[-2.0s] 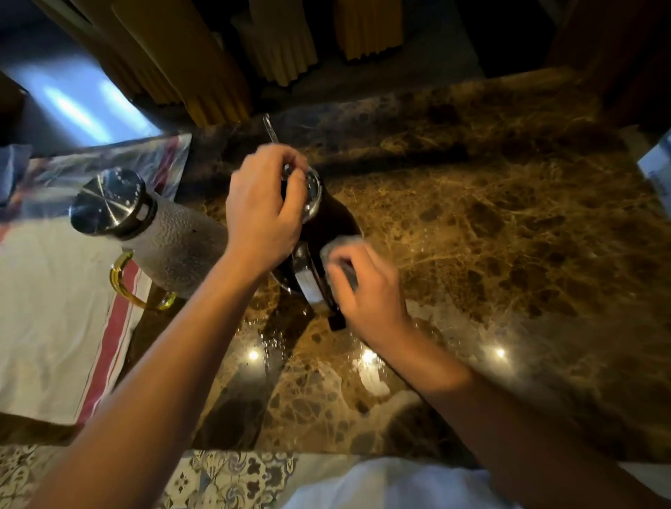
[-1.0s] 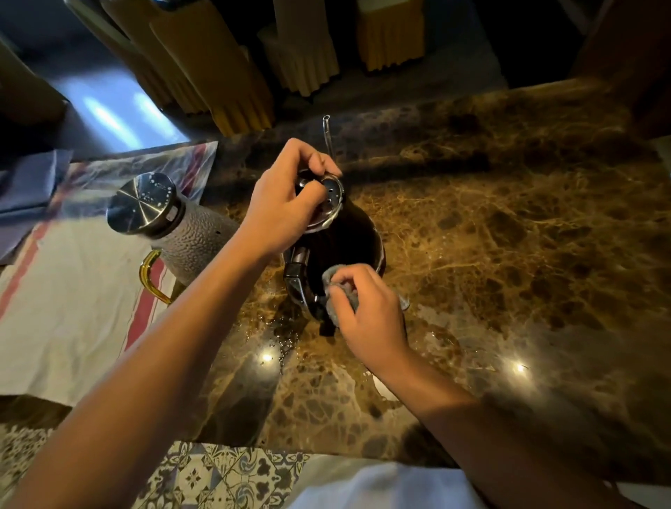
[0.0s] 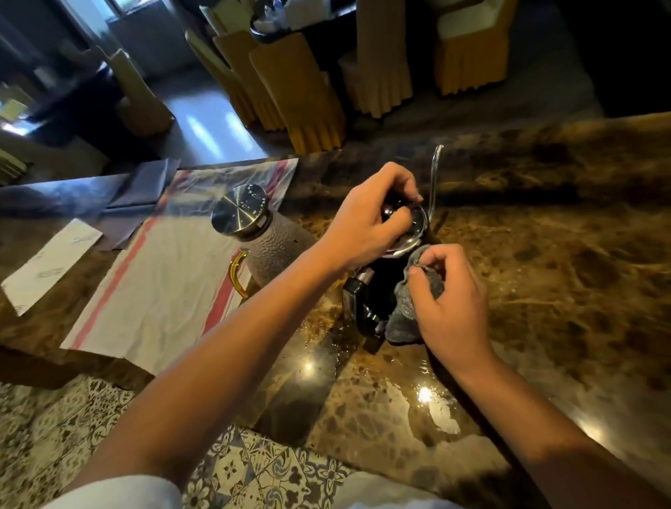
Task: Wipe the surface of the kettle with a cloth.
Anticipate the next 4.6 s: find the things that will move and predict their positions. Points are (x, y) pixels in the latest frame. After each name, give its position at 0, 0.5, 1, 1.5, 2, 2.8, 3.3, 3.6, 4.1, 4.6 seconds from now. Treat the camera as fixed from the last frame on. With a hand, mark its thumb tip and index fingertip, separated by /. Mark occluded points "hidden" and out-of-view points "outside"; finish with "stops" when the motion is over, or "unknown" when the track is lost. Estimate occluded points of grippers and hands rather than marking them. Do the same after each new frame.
black gooseneck kettle: (396, 268) (398, 269) (401, 268) (397, 274) (398, 269) (399, 270) (397, 271) (407, 270) (410, 268) (414, 268)
small gray cloth: (412, 296) (412, 299) (415, 306) (415, 300) (418, 310) (423, 302) (430, 287) (434, 326) (433, 324) (430, 329)
left hand: (403, 213)/(408, 199) (426, 218)/(415, 198) (417, 213)/(412, 203) (415, 215)/(411, 201) (408, 219)/(416, 214) (403, 225)/(413, 229) (416, 225)/(418, 207) (423, 229)/(417, 208) (422, 238)/(419, 209) (428, 240)/(422, 213)
right hand: (416, 270)/(422, 269) (413, 275)/(416, 270) (414, 294)/(418, 291) (415, 274)/(421, 268) (417, 296)/(421, 293) (412, 297)/(419, 292) (424, 275)/(426, 268) (426, 327)/(428, 323) (430, 319)/(433, 316) (427, 322)/(425, 313)

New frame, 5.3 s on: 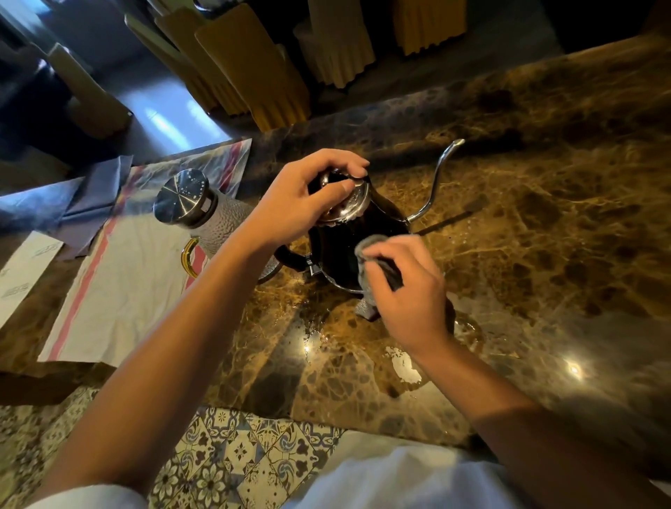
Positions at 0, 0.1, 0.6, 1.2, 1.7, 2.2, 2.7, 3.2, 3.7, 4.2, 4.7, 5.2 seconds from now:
black gooseneck kettle: (354, 233) (352, 232) (357, 232) (354, 230) (358, 233) (359, 233) (359, 232) (366, 232) stops
small gray cloth: (374, 271) (364, 258) (381, 295) (367, 266) (389, 298) (372, 309) (404, 285) (417, 298) (389, 231) (444, 247) (420, 261) (417, 235)
left hand: (347, 184)/(356, 174) (345, 183)/(356, 174) (347, 184)/(356, 173) (347, 184)/(357, 174) (347, 183)/(359, 175) (349, 183)/(361, 175) (356, 185)/(362, 172) (378, 200)/(362, 163) (347, 183)/(363, 170) (363, 190)/(367, 170) (359, 184)/(366, 169) (364, 190)/(368, 170)
right hand: (375, 259)/(371, 250) (366, 231)/(360, 222) (375, 284)/(367, 280) (362, 253)/(356, 249) (391, 292)/(380, 287) (372, 294)/(365, 288) (406, 274)/(404, 267) (415, 298)/(414, 285) (392, 227)/(391, 213) (442, 220)/(440, 215) (417, 245)/(418, 244) (415, 221)/(418, 217)

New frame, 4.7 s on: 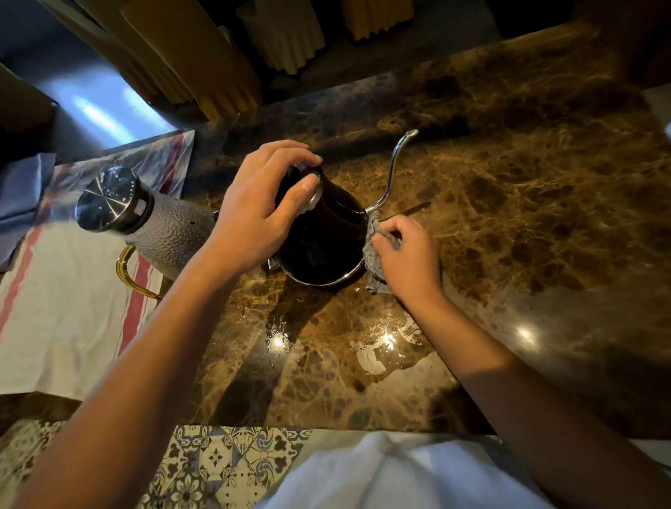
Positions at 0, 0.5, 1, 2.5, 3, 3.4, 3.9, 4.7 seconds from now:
black gooseneck kettle: (318, 226) (317, 226) (316, 226) (314, 226) (323, 225) (319, 226) (311, 231) (302, 235)
small gray cloth: (377, 252) (373, 226) (377, 206) (366, 217) (367, 228) (368, 234) (354, 265) (361, 234)
left hand: (307, 176)/(314, 160) (313, 183)/(316, 162) (313, 182)/(315, 161) (312, 183)/(314, 160) (315, 175)/(310, 152) (302, 225)/(317, 148) (311, 211)/(288, 139) (307, 214)/(278, 144)
right hand: (374, 235)/(375, 235) (370, 212)/(373, 207) (383, 188)/(393, 179) (368, 233)/(357, 229) (372, 233)/(374, 212) (375, 233)/(375, 225) (357, 266)/(360, 261) (366, 236)/(365, 223)

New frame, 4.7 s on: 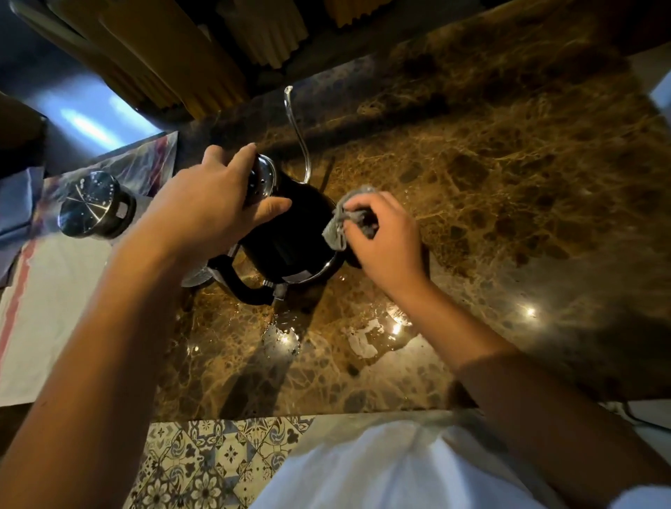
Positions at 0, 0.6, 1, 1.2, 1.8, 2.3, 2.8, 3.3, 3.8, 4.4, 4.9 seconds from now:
black gooseneck kettle: (285, 224) (296, 224) (293, 223) (295, 224) (302, 226) (302, 223) (304, 213) (301, 218) (294, 223) stops
small gray cloth: (346, 219) (351, 220) (341, 245) (360, 235) (366, 236) (385, 188) (376, 205) (357, 284) (330, 208) (345, 225) (315, 188)
left hand: (287, 201)/(254, 134) (293, 213)/(272, 140) (290, 215)/(271, 142) (289, 216)/(273, 141) (294, 219)/(291, 141) (305, 192)/(249, 130) (311, 188)/(285, 134) (309, 191)/(292, 131) (285, 178)/(291, 149) (278, 179)/(282, 139) (279, 179)/(284, 140)
right hand: (352, 221)/(349, 208) (354, 224)/(354, 216) (340, 251)/(342, 241) (362, 229)/(362, 220) (365, 231)/(356, 229) (389, 175)/(380, 129) (379, 196)/(372, 179) (363, 275)/(354, 264) (337, 195)/(339, 169) (344, 234)/(348, 195) (310, 205)/(312, 168)

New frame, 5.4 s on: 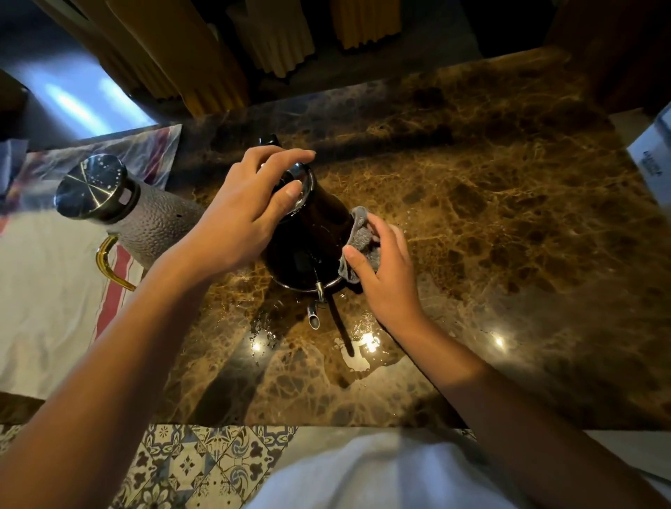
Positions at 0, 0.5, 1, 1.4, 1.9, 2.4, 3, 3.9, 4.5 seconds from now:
small gray cloth: (360, 244) (314, 213) (354, 250) (324, 265) (350, 265) (343, 279) (367, 255) (352, 221) (337, 216)
left hand: (295, 184)/(309, 154) (294, 183)/(306, 152) (295, 185)/(305, 151) (293, 185)/(305, 152) (293, 186)/(305, 154) (298, 189)/(314, 156) (318, 220)/(321, 166) (318, 211)/(307, 156) (303, 218)/(305, 181)
right hand: (349, 245)/(363, 218) (326, 229)/(323, 202) (367, 242)/(378, 231) (324, 280)/(324, 267) (357, 248)/(363, 228) (350, 280)/(352, 260) (364, 254)/(368, 223) (343, 253)/(338, 221) (319, 264)/(318, 222)

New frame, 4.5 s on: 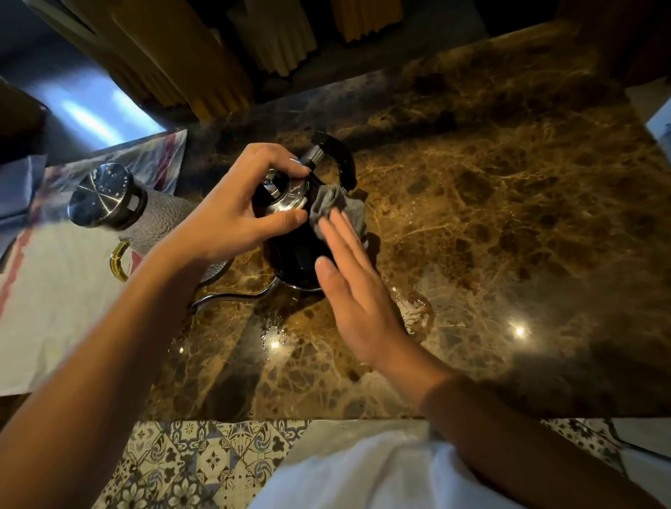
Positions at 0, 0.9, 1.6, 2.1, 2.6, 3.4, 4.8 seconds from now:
black gooseneck kettle: (303, 228) (308, 228) (314, 225) (320, 222) (322, 222) (329, 217) (311, 216)
small gray cloth: (337, 210) (339, 196) (372, 237) (362, 195) (373, 199) (350, 281) (366, 91)
left hand: (303, 213)/(304, 177) (299, 218)/(297, 163) (299, 219)/(299, 166) (308, 210)/(302, 161) (308, 213)/(303, 171) (330, 185)/(309, 153) (294, 170)/(264, 141)
right hand: (320, 258)/(319, 217) (338, 200)/(332, 182) (361, 222)/(353, 218) (367, 205)/(360, 186) (381, 204)/(373, 189) (349, 286)/(361, 277) (374, 92)/(374, 92)

